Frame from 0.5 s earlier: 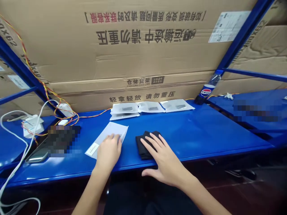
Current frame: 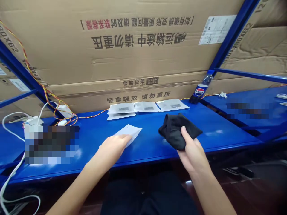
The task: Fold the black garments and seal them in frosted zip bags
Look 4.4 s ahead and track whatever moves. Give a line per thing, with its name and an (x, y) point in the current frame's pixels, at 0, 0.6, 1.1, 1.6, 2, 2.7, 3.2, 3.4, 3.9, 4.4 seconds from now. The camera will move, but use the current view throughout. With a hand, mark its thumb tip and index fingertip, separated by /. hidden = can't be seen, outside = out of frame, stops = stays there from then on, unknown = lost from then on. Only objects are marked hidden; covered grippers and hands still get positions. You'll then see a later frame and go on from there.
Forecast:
frosted zip bag: (125, 137) (137, 135) (131, 133) (129, 136) (133, 143) (147, 145) (147, 142) (146, 141) (137, 141) hidden
black garment: (178, 130) (141, 153) hidden hidden hidden hidden hidden hidden hidden hidden
left hand: (123, 143)/(131, 140) (132, 153)/(145, 132) (128, 149)/(145, 131) (122, 149)/(142, 135) (122, 154)/(131, 144) (124, 157)/(132, 154) (131, 160)/(136, 159) (131, 160)/(137, 163) (118, 152)/(123, 155) (121, 131)/(122, 128)
right hand: (181, 125)/(178, 122) (144, 153)/(136, 148) (131, 141)/(125, 137) unknown

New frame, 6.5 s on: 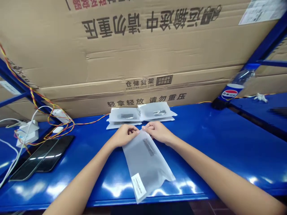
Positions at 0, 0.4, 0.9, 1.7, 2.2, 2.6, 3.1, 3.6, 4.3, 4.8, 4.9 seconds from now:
frosted zip bag: (146, 164) (132, 157) (122, 153) (129, 157) (129, 157) (108, 156) (105, 155) stops
black garment: hidden hidden hidden hidden (142, 136) (154, 151) (155, 154) (162, 154) (170, 149) (178, 171) (177, 171)
left hand: (140, 131)/(140, 137) (132, 126)/(131, 132) (125, 124)/(124, 130) (130, 127)/(129, 132) (132, 127)/(131, 132) (120, 128)/(117, 131) (148, 141)/(145, 142) (147, 153)/(145, 148) (148, 142)/(143, 146) (158, 157)/(157, 155) (157, 157)/(160, 151)
right hand: (140, 128)/(146, 133) (134, 140)/(145, 143) (132, 145)/(141, 152) (133, 146)/(134, 140) (134, 144)/(134, 138) (158, 144)/(164, 142) (170, 146)/(171, 147) (171, 151)/(177, 145) (213, 136)/(216, 137) (230, 158)/(222, 152) (212, 156)/(206, 144)

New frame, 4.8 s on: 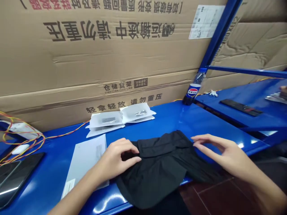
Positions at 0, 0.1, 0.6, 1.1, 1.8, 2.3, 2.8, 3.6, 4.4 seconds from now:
black garment: (159, 167) (159, 167) (152, 173) (150, 168) (150, 164) (155, 168) (156, 164) (161, 151) (152, 158)
left hand: (140, 157)/(139, 156) (140, 157)/(143, 151) (129, 141)/(128, 146) (130, 137)/(127, 139) (131, 135)/(128, 138) (134, 204)/(138, 194) (111, 173)/(110, 177) (127, 183)/(133, 178) (125, 189)/(132, 189)
right hand: (196, 145)/(191, 141) (184, 147)/(180, 137) (174, 135)/(174, 136) (162, 129)/(164, 127) (165, 123)/(166, 124) (201, 180)/(190, 160) (198, 148)/(190, 146) (185, 124)/(186, 125) (168, 142)/(173, 144)

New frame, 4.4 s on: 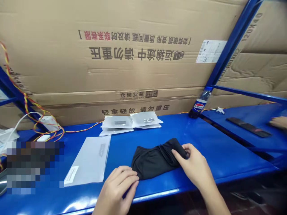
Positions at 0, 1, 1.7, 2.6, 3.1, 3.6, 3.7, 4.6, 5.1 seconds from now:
frosted zip bag: (91, 160) (98, 159) (138, 162) (133, 166) (137, 166) (129, 172) (131, 170) (171, 118) (173, 120)
black garment: (158, 159) (150, 189) (138, 196) hidden hidden hidden hidden hidden hidden
left hand: (135, 180)/(141, 182) (100, 175)/(110, 159) (126, 187)/(143, 162) (121, 197)/(132, 180) (118, 195)/(125, 197) (101, 195)/(108, 198) (101, 192)/(109, 196) (125, 178)/(127, 169) (125, 174)/(128, 161)
right hand: (173, 148)/(178, 152) (158, 198)/(141, 176) (145, 194)/(132, 182) (129, 174)/(123, 167) (130, 200)/(122, 195) (161, 164)/(152, 163) (162, 164)/(153, 155) (174, 125)/(166, 120) (143, 167)/(147, 149)

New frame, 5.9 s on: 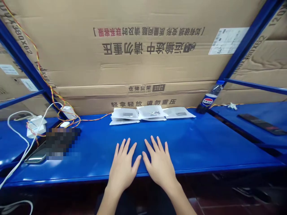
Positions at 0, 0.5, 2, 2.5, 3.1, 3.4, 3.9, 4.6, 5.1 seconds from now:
frosted zip bag: (178, 113) (178, 113) (178, 113) (178, 113) (178, 113) (178, 113) (178, 113) (178, 113) (164, 122)
right hand: (143, 152)/(145, 140) (144, 151)/(145, 140) (144, 151)/(145, 140) (144, 151)/(145, 140) (144, 151)/(145, 139) (143, 151)/(144, 139) (144, 150)/(144, 139) (178, 115)/(177, 115) unknown

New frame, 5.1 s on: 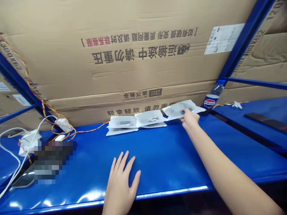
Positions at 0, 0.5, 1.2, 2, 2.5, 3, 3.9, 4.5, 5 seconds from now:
frosted zip bag: (165, 131) (139, 154) (136, 168) (132, 169) (121, 155) (124, 163) (107, 170) (104, 163) (104, 163)
black garment: hidden hidden hidden hidden hidden hidden (147, 153) (156, 154) (158, 151)
left hand: (136, 171)/(135, 157) (113, 144)/(111, 136) (137, 137)/(135, 143) (134, 138)/(133, 143) (126, 131)/(125, 136) (132, 135)/(133, 139) (128, 132)/(126, 138) (143, 153)/(143, 151) (136, 148)/(137, 149)

